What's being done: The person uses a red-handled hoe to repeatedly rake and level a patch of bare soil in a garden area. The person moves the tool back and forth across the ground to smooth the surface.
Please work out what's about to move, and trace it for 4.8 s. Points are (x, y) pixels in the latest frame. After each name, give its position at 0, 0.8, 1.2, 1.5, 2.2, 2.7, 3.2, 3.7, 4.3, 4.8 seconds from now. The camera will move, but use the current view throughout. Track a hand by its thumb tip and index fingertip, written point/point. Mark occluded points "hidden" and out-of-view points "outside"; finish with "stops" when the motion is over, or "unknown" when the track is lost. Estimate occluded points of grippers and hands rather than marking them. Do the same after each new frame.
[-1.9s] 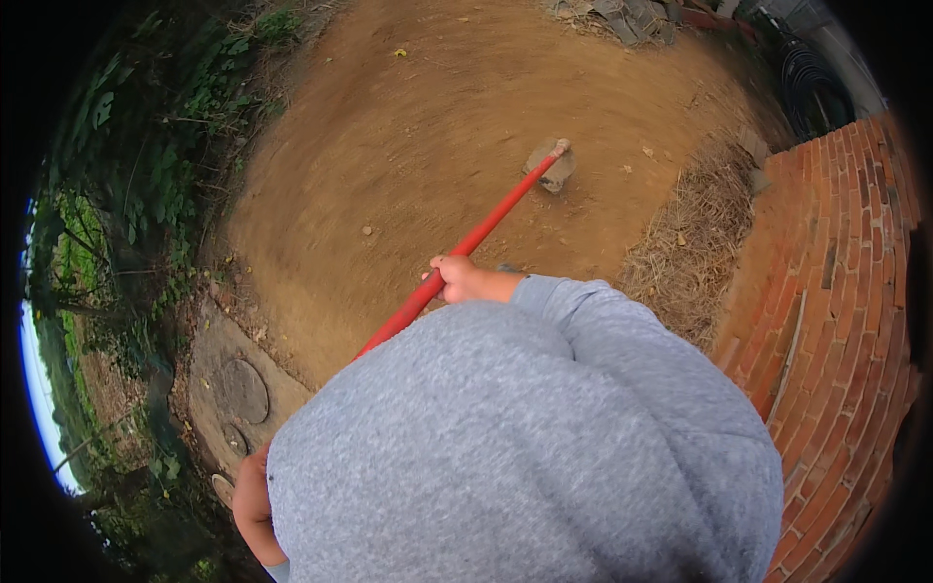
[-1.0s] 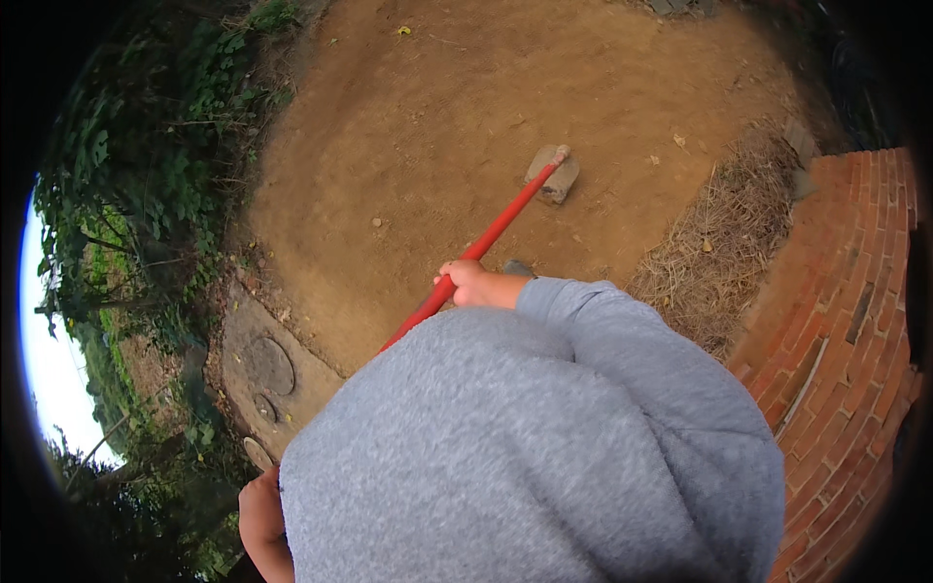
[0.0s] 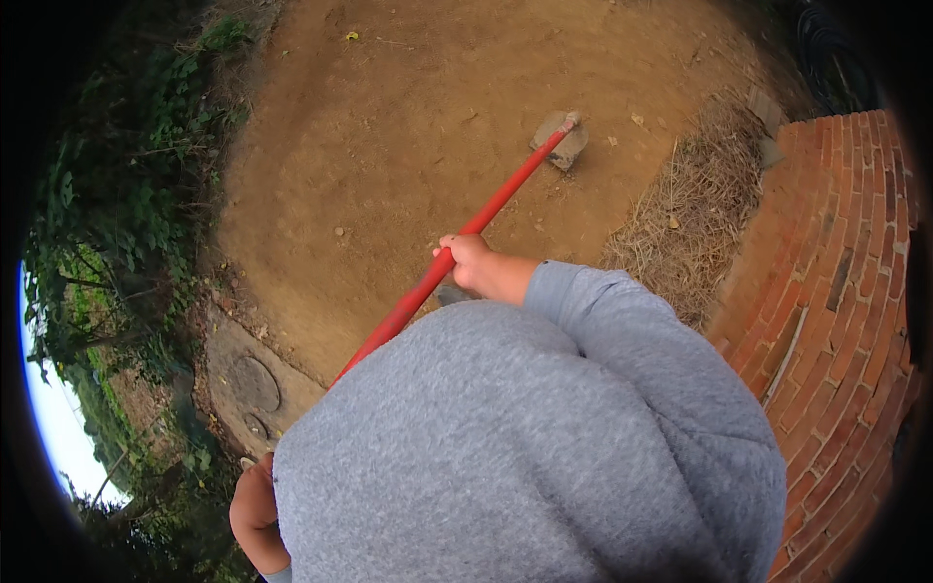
red-handled hoe: (436, 273) (441, 256) (473, 250) (443, 266) (433, 273) (447, 262) (444, 255) (447, 272) (484, 214) (509, 193)
left hand: (291, 476)/(280, 461) (292, 449)/(285, 434) (267, 450)/(265, 434) (275, 442)/(274, 423) (269, 446)/(261, 427) (285, 419)/(279, 395) (291, 411)/(286, 383) (283, 429)/(281, 403) (274, 382)/(272, 345) (294, 370)/(283, 369)
right hand: (438, 241)/(441, 240) (454, 216)/(455, 215) (435, 255)/(437, 254) (449, 231)/(450, 232) (443, 239)/(443, 239) (462, 225)/(466, 222) (464, 214)/(466, 213) (458, 233)/(457, 235) (483, 196)/(484, 200) (509, 176)/(509, 176)

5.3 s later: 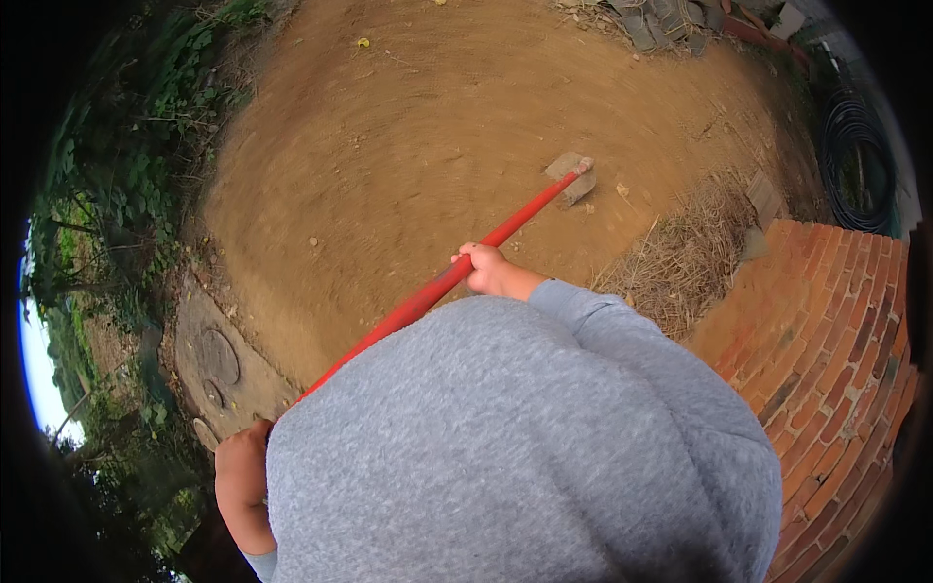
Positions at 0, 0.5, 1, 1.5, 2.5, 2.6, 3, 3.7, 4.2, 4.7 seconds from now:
red-handled hoe: (446, 281) (436, 292) (396, 324) (374, 343) (350, 351) (346, 336) (346, 319) (341, 267) (335, 317) (350, 365)
left hand: (273, 436)/(270, 435) (291, 449)/(287, 448) (277, 483)/(265, 473) (283, 505)/(269, 493) (293, 519)/(281, 515) (292, 506)/(284, 501) (290, 480)/(284, 467) (285, 466)/(280, 454) (320, 518)/(307, 505) (316, 540)/(299, 523)
right hand: (461, 245)/(462, 244) (462, 242)/(463, 243) (427, 271)/(428, 272) (402, 287)/(405, 287) (362, 302)/(364, 300) (361, 283)/(363, 282) (365, 266)/(367, 265) (347, 236)/(350, 236) (338, 289)/(340, 288) (356, 329)/(358, 327)

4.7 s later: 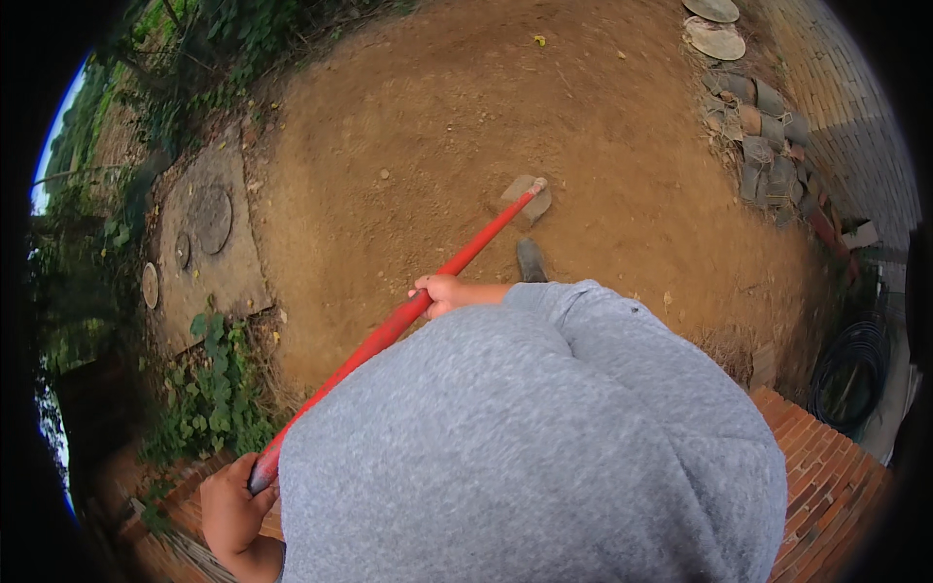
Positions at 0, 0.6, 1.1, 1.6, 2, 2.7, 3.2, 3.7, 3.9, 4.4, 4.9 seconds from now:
red-handled hoe: (407, 313) (393, 308) (442, 270) (481, 232) (548, 191) (573, 188) (594, 206) (596, 229) (555, 254) (564, 256) (513, 282)
left hand: (275, 487)/(260, 458) (238, 483)/(223, 444) (269, 437)/(262, 407) (291, 370)/(285, 335) (344, 297)/(349, 276) (393, 245)/(395, 207) (417, 217)/(422, 194) (415, 277)/(421, 245) (356, 340)/(362, 293) (366, 379)/(363, 341) (330, 519)/(315, 450)
right hand: (410, 281)/(411, 279) (405, 273)/(403, 277) (445, 240)/(445, 242) (472, 214)/(471, 216) (533, 177)/(531, 179) (548, 176)/(543, 177) (579, 195)/(576, 195) (586, 213)/(584, 215) (544, 231)/(538, 233) (558, 222)/(556, 224) (477, 253)/(475, 259)

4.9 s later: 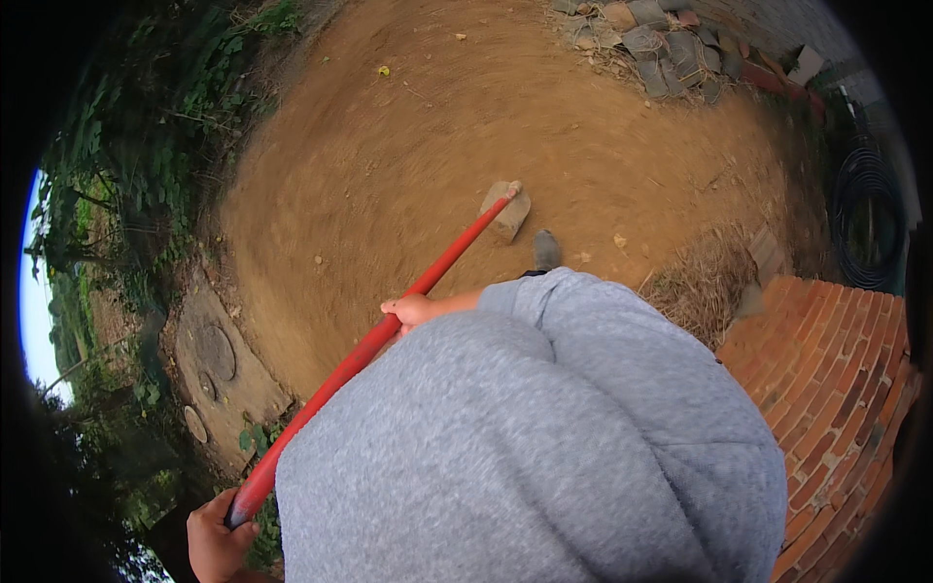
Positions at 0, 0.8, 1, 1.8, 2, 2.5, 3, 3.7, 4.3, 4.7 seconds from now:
red-handled hoe: (382, 332) (546, 203) (539, 208) (561, 215) (555, 198) (490, 192) (489, 188) (532, 159) (528, 161) (522, 168)
left hand: (257, 532)/(242, 495) (350, 346)/(349, 321) (341, 347)/(336, 300) (384, 343)/(377, 293) (394, 343)/(383, 307) (368, 348)/(357, 320) (372, 353)/(353, 332) (533, 338)/(514, 346) (561, 322)/(534, 321) (555, 384)/(518, 385)
right hand: (380, 307)/(382, 312) (528, 193)/(525, 197) (510, 211)/(507, 212) (562, 207)/(551, 215) (562, 180)/(562, 184) (501, 169)/(502, 175) (503, 169)/(504, 177) (522, 142)/(523, 143) (512, 123)/(515, 124) (510, 163)/(513, 170)

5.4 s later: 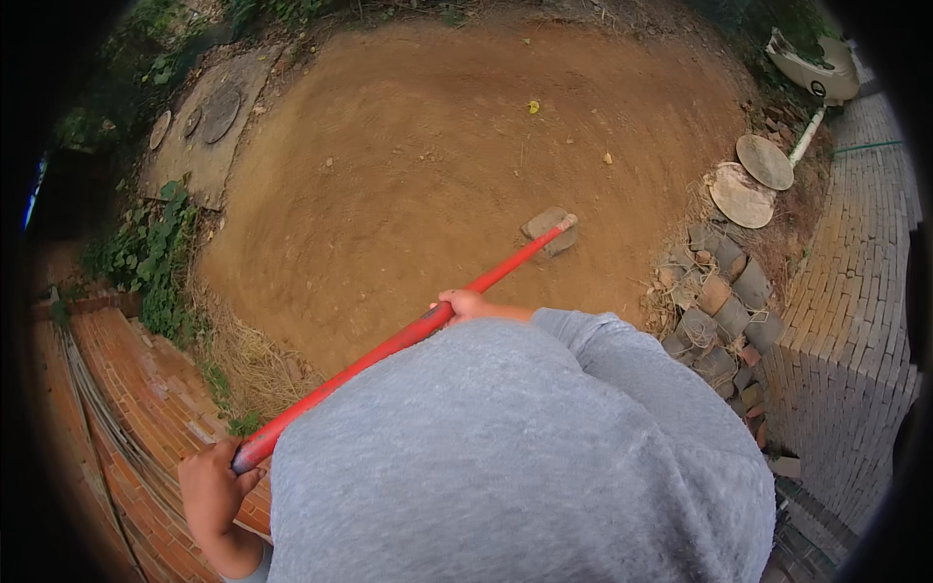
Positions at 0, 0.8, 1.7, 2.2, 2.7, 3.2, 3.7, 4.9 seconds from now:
red-handled hoe: (417, 331) (452, 311) (423, 283) (415, 277) (399, 269) (363, 289) (360, 286) (409, 236)
left hand: (260, 474)/(240, 449) (277, 410)/(259, 396) (242, 406)/(241, 393) (239, 412)/(231, 391) (237, 418)/(231, 403) (218, 440)/(206, 416) (204, 428)/(194, 396) (236, 402)/(231, 375)
right hand: (438, 291)/(436, 295) (475, 280)/(477, 283) (438, 255)/(440, 258) (429, 251)/(433, 254) (411, 243)/(416, 243) (379, 260)/(381, 263) (382, 260)/(386, 264) (411, 220)/(416, 219)

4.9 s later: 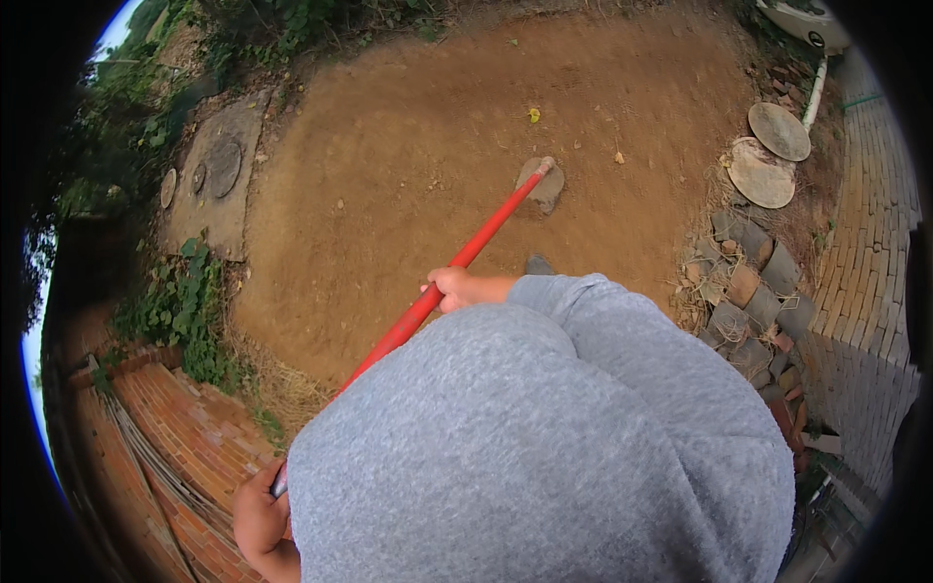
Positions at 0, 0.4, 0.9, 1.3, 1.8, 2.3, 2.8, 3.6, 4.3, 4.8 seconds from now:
red-handled hoe: (423, 306) (426, 296) (424, 297) (472, 233) (482, 236) (487, 244) (521, 195) (499, 211) (529, 154) (529, 152)
left hand: (295, 487)/(286, 464) (299, 477)/(292, 456) (291, 472)/(284, 449) (331, 433)/(320, 407) (337, 459)/(327, 429) (336, 466)/(313, 428) (364, 362)/(357, 331) (300, 375)/(284, 324) (340, 235)/(340, 201) (312, 207)/(316, 179)
right hand: (425, 276)/(430, 272) (433, 266)/(438, 263) (429, 265)/(433, 263) (470, 208)/(474, 210) (469, 216)/(470, 219) (466, 230)/(465, 231) (516, 174)/(517, 177) (493, 194)/(493, 198) (546, 143)/(546, 149) (542, 147)/(542, 151)

